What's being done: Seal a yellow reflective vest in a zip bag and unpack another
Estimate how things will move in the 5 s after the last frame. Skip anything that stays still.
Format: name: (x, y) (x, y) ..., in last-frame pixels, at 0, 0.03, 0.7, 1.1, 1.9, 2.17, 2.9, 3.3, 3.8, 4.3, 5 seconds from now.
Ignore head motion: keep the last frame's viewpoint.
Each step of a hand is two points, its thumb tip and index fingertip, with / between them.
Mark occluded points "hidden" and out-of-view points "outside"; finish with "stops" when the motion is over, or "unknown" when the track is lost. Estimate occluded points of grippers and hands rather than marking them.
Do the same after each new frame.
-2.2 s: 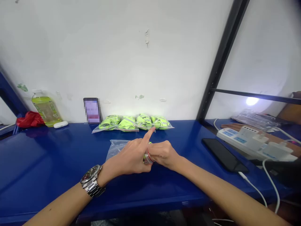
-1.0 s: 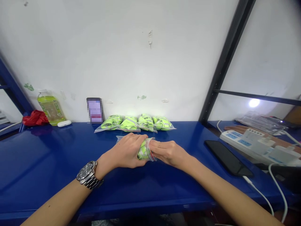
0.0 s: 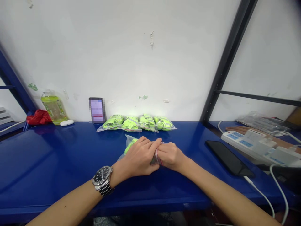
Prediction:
clear plastic zip bag: (133, 148) (133, 147) (146, 140) (147, 142) (151, 142) (152, 141) (151, 138) (150, 143) (149, 144) stops
yellow reflective vest: (132, 147) (132, 146) (146, 142) (147, 143) (150, 144) (152, 143) (151, 141) (150, 145) (149, 146) stops
left hand: (157, 161)/(163, 141) (157, 160)/(163, 140) (149, 133)/(146, 118) (144, 126)/(145, 126) (141, 123)/(138, 123) (134, 123)/(137, 123) (141, 125)/(142, 124) (144, 131)/(147, 127) (143, 133)/(146, 132) (144, 134)/(146, 133) (145, 134)/(146, 133)

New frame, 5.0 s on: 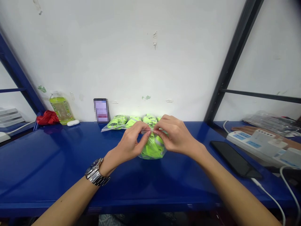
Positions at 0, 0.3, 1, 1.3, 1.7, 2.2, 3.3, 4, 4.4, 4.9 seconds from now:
left hand: (149, 134)/(150, 132) (147, 132)/(149, 132) (150, 127)/(150, 131) (148, 129)/(148, 133) (148, 129)/(147, 133) (155, 130)/(153, 132) (156, 131)/(155, 135) (160, 132)/(160, 133) (160, 132)/(161, 136) (163, 132)/(159, 135)
right hand: (157, 130)/(156, 134) (161, 133)/(158, 131) (161, 129)/(160, 130) (167, 130)/(162, 133) (162, 129)/(160, 130) (163, 128)/(161, 130) (166, 132)/(162, 134) (167, 133)/(164, 133) (169, 134)/(166, 136) (167, 129)/(168, 135)

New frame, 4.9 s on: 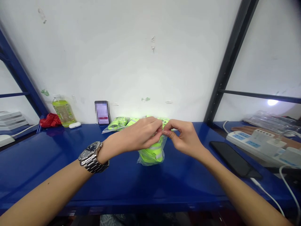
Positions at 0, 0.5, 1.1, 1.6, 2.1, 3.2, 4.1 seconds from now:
clear plastic zip bag: (152, 150) (151, 150) (153, 151) (154, 153) (155, 158) (181, 125) (182, 124)
yellow reflective vest: (152, 152) (151, 152) (153, 153) (154, 155) (154, 160) (178, 124) (180, 124)
clear plastic zip bag: (117, 124) (117, 124) (117, 124) (117, 124) (117, 124) (119, 125) (149, 133)
yellow reflective vest: (118, 124) (118, 124) (118, 124) (118, 124) (118, 124) (119, 124) (149, 131)
left hand: (161, 133)/(157, 136) (140, 135)/(150, 136) (142, 138)/(150, 139) (140, 136)/(145, 141) (138, 139)/(141, 144) (111, 132)/(114, 126) (144, 145)/(146, 148)
right hand: (165, 131)/(166, 136) (162, 132)/(164, 137) (166, 136)/(168, 141) (167, 134)/(170, 138) (169, 136)/(174, 141) (182, 132)/(177, 126) (154, 139)/(161, 150)

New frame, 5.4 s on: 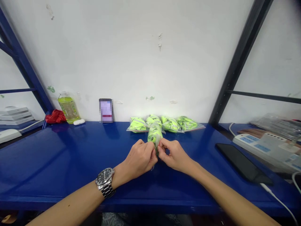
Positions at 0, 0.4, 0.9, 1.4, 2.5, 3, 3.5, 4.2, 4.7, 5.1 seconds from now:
clear plastic zip bag: (155, 138) (157, 140) (159, 139) (154, 138) (120, 140) (116, 143) (119, 129) (116, 128) stops
yellow reflective vest: (155, 135) (156, 137) (156, 139) (152, 138) (171, 150) (167, 151) (168, 151) (168, 150) (159, 140) (161, 150)
left hand: (152, 149)/(151, 155) (153, 150)/(153, 155) (136, 129)/(139, 131) (137, 129)/(141, 131) (114, 120)/(112, 128) (119, 148)/(120, 144) (115, 133)/(120, 130) (170, 162)/(166, 153) (152, 136)/(153, 130) (155, 165)/(158, 151)
right hand: (160, 148)/(164, 152) (163, 148)/(164, 142) (169, 135)/(168, 131) (165, 139)/(163, 132) (179, 144)/(181, 144) (180, 132)/(178, 136) (178, 136)/(176, 137) (173, 157)/(172, 158) (166, 141)/(167, 136) (165, 151)/(162, 148)

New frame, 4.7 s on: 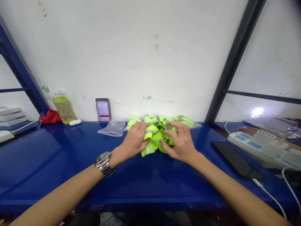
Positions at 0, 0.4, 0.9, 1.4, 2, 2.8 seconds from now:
yellow reflective vest: (156, 139) (157, 149) (154, 148) (151, 149) (155, 135) (161, 149)
left hand: (149, 136)/(150, 130) (152, 164)/(155, 150) (145, 155)/(149, 145) (140, 148)/(145, 151) (142, 161)/(143, 161) (155, 147)/(152, 141)
right hand: (163, 140)/(163, 135) (162, 151)/(159, 147) (161, 153)/(162, 153) (162, 150)/(149, 143) (170, 129)/(163, 124) (178, 137)/(167, 125)

